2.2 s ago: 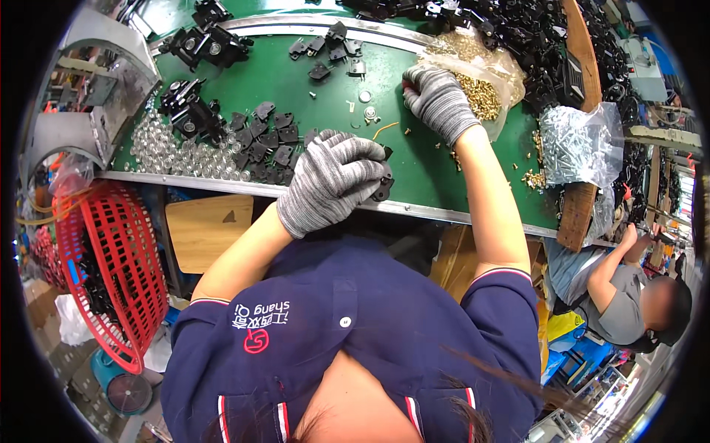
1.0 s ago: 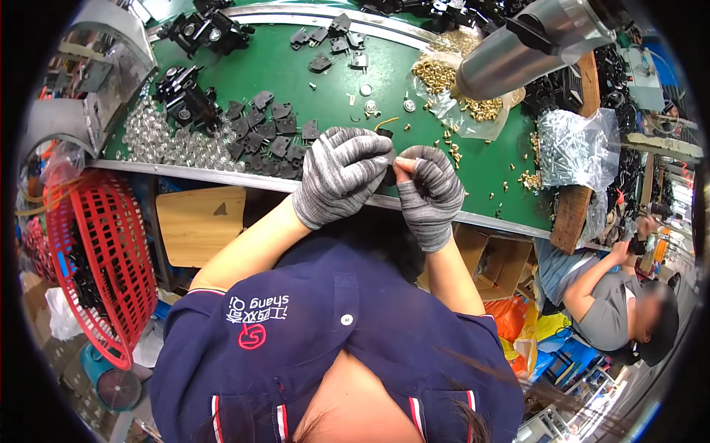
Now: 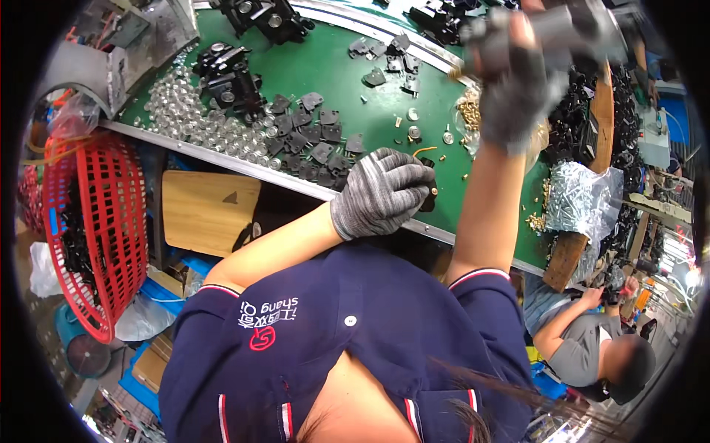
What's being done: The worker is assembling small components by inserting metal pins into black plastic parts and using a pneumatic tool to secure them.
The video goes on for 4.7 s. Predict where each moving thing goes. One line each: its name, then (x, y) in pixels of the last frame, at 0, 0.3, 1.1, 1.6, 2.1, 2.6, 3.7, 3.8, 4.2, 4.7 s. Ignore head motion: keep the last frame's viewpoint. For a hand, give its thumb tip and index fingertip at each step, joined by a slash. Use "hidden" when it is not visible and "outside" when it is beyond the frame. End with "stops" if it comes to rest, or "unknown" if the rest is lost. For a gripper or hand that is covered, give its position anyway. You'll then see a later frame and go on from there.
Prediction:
silver pneumatic screwdriver: (555, 35) (551, 168) (540, 174) (561, 105) stops
black plastic housing: (424, 190) (423, 192) (423, 198) (407, 185) (589, 71) hidden hidden hidden hidden hidden
black plastic housing: (235, 89) (235, 89) (235, 89) (235, 89) (249, 89) (411, 158) (397, 182) (397, 182) (397, 182) (406, 193)
left hand: (418, 195)/(420, 193) (418, 196)/(422, 190) (418, 196)/(425, 193) (376, 137)/(381, 114) (241, 96)/(268, 59) (384, 168)/(392, 129) (371, 126)/(380, 114) (370, 122)/(380, 110) (374, 121)/(378, 108) (410, 198)/(422, 190)
right hand: (504, 22)/outside (515, 158)/(525, 111) (484, 168)/(498, 130) (412, 194)/(431, 142) (586, 70)/(601, 66) (396, 192)/(431, 129) (459, 114)/(468, 100) (457, 112)/(464, 96) (457, 111)/(462, 100) (470, 116)/(472, 115)

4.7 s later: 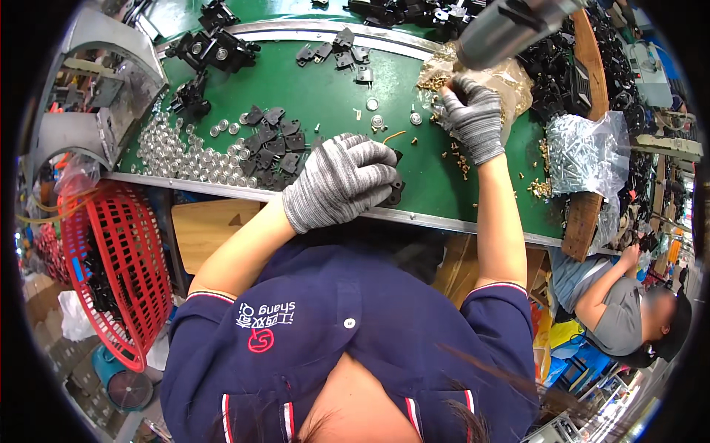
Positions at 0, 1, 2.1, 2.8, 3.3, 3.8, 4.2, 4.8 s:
silver pneumatic screwdriver: (513, 27) hidden hidden (521, 65) (495, 94) (497, 103) (492, 95) (539, 22)
black plastic housing: (386, 184) (389, 175) (396, 167) (402, 171) (401, 174) (401, 176) (397, 172) (498, 47)
black plastic housing: (231, 52) (231, 52) (231, 52) (231, 52) (231, 52) (231, 52) (231, 52) (246, 55)
small brass screw: (444, 86) (425, 123) (399, 158) (401, 160) (400, 164) (400, 168) hidden hidden
left hand: (384, 188)/(391, 178) (384, 171)/(387, 163) stops
right hand: (438, 90)/(442, 89) (431, 122)/(429, 120) outside (463, 61)/(455, 23) (423, 104)/(431, 58) (423, 121)/(425, 74) (423, 119)/(430, 66) (498, 62)/(506, 39)

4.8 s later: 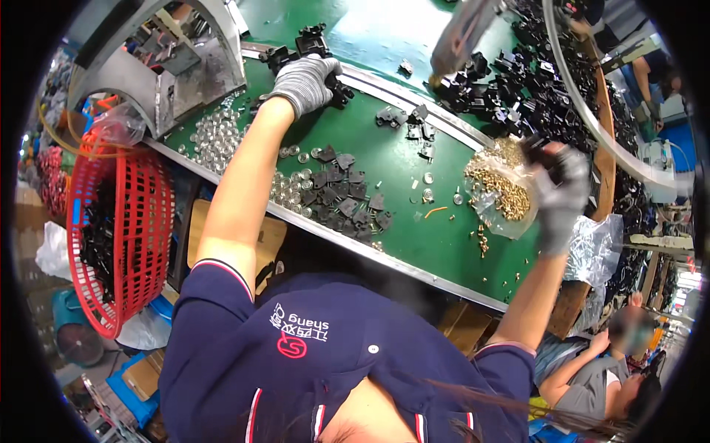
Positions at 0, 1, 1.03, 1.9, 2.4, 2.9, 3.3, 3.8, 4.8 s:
silver pneumatic screwdriver: (464, 35) (464, 35) (464, 35) (464, 35) (464, 35) (464, 35) (464, 35) (491, 75) (544, 210)
black plastic housing: (332, 89) (421, 198) (422, 200) (440, 231) (436, 233) (434, 241) (435, 243) (430, 237) (427, 238)
small brass screw: hidden hidden hidden hidden hidden (459, 226) (443, 233) stops
left hand: (327, 93)/(335, 71) (417, 177)/(420, 167) (418, 177)/(422, 168) (436, 235)/(441, 226) (433, 231)/(439, 220) (427, 242)/(437, 234) (425, 239)/(438, 234) (419, 234)/(433, 226) (419, 233)/(432, 229)
right hand: (538, 169)/(550, 152) (420, 186)/(433, 165) (417, 187)/(432, 166) (472, 183)/(477, 179) (478, 184)/(481, 181) (464, 230)/(462, 227) (447, 236)/(443, 235) (477, 205)/(479, 196) (486, 208)/(518, 161)

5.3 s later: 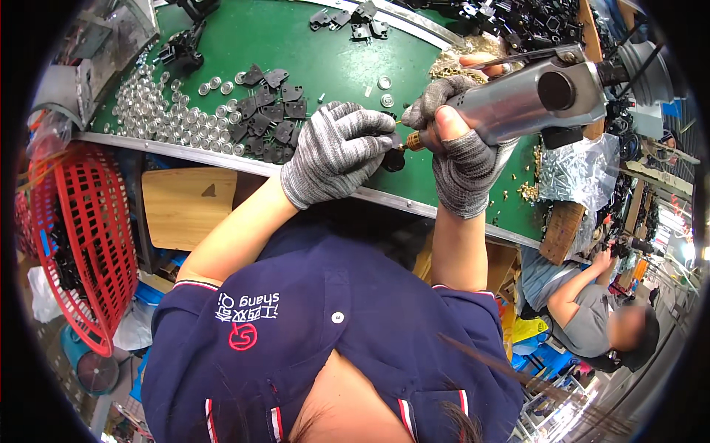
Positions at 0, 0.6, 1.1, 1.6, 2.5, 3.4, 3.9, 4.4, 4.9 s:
silver pneumatic screwdriver: (521, 102) (532, 120) (562, 161) (540, 142) (550, 146) (555, 139) (572, 168) (550, 128) (528, 86)
black plastic housing: (388, 157) (392, 156) (381, 145) (381, 145) (381, 145) (391, 143) (396, 141) (391, 141) (383, 143)
small flat black switch: hidden (392, 139) (312, 114) (293, 121) hidden (335, 87) stops
small brass screw: (401, 147) (403, 144) (317, 115) (299, 125) hidden (342, 93) stops
left hand: (377, 152)/(391, 143) (384, 153)/(394, 141) (301, 132)/(302, 113) (287, 138)/(284, 121) (359, 128)/(365, 103) (371, 159)/(391, 127) (375, 157)/(393, 122) (371, 156)/(391, 120) (342, 112)/(357, 77)
right hand: (434, 108)/(474, 58) (457, 120)/(493, 67) (488, 155)/(519, 94) (441, 140)/(484, 70) (466, 138)/(505, 76) (467, 122)/(512, 67) (462, 131)/(521, 71) (460, 109)/(512, 67) (450, 95)/(498, 44)

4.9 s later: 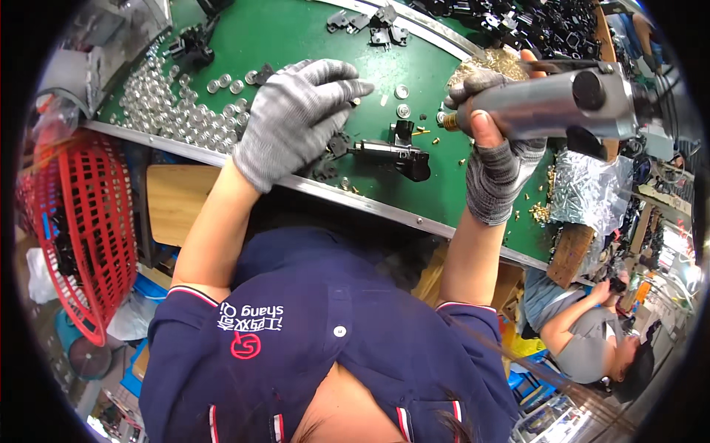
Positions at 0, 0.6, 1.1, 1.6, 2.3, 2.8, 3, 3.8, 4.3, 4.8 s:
silver pneumatic screwdriver: (549, 105) (518, 52) (535, 79) (520, 88) (541, 114) (552, 117) (551, 114) (533, 111) (514, 10) (514, 10)
black plastic housing: (397, 156) (397, 156) (406, 160) (409, 165) (411, 168) (413, 168) (413, 168) (410, 174) (388, 155) (611, 46)
black plastic housing: (215, 4) (215, 4) (215, 4) (215, 4) (215, 4) (215, 4) (215, 4) (215, 4) (215, 4) outside
small flat black switch: (348, 97) (352, 89) (405, 146) (406, 147) (410, 147) (414, 149) (413, 149) hidden hidden hidden
small brass screw: (356, 101) (358, 96) (412, 152) (412, 152) (416, 152) (419, 154) (419, 154) hidden hidden hidden
left hand: (355, 121)/(373, 85) (352, 100)/(358, 80) (405, 160)/(406, 143) (404, 165)/(407, 149) (403, 160)/(414, 151) (406, 163)/(408, 153) (406, 164)/(410, 153) (403, 169)/(409, 159) (302, 79)/(308, 68) outside
right hand: (471, 111)/(522, 59) (471, 84)/(517, 47) (479, 106)/(521, 69) (489, 114)/(535, 73) (435, 127)/(486, 78) (462, 114)/(499, 67) (464, 114)/(497, 62) (447, 118)/(481, 69) (386, 167)/(404, 121) (586, 34)/(595, 26)

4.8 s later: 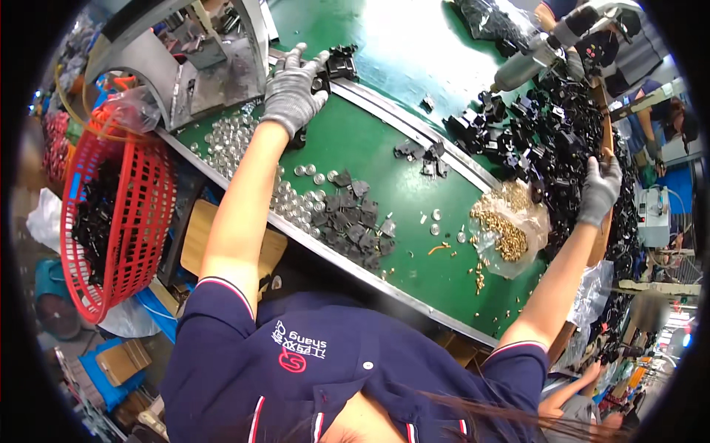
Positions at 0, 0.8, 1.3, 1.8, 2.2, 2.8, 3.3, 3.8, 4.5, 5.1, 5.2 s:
black plastic housing: (314, 73) (437, 228) (445, 231) (447, 231) (448, 231) (451, 231) (445, 230) (446, 238) (444, 238) (435, 239) (436, 236)
left hand: (319, 91)/(319, 56) (418, 251)/(432, 210) (421, 229)/(445, 216) (414, 212)/(421, 196) (409, 246)/(417, 221) (438, 224)/(447, 218) (434, 221)/(444, 216) (433, 231)/(443, 226) (432, 233)/(441, 228) (428, 229)/(434, 225) (427, 227)/(433, 222)
right hand: (582, 157)/(591, 147) (422, 238)/(448, 202) (487, 193)/(492, 180) (442, 105)/(444, 96) (423, 230)/(426, 204) (469, 234)/(470, 227) (448, 217)/(452, 214) (461, 233)/(456, 233) (457, 236)/(454, 234) (451, 228)/(449, 226) (452, 226)/(450, 224)

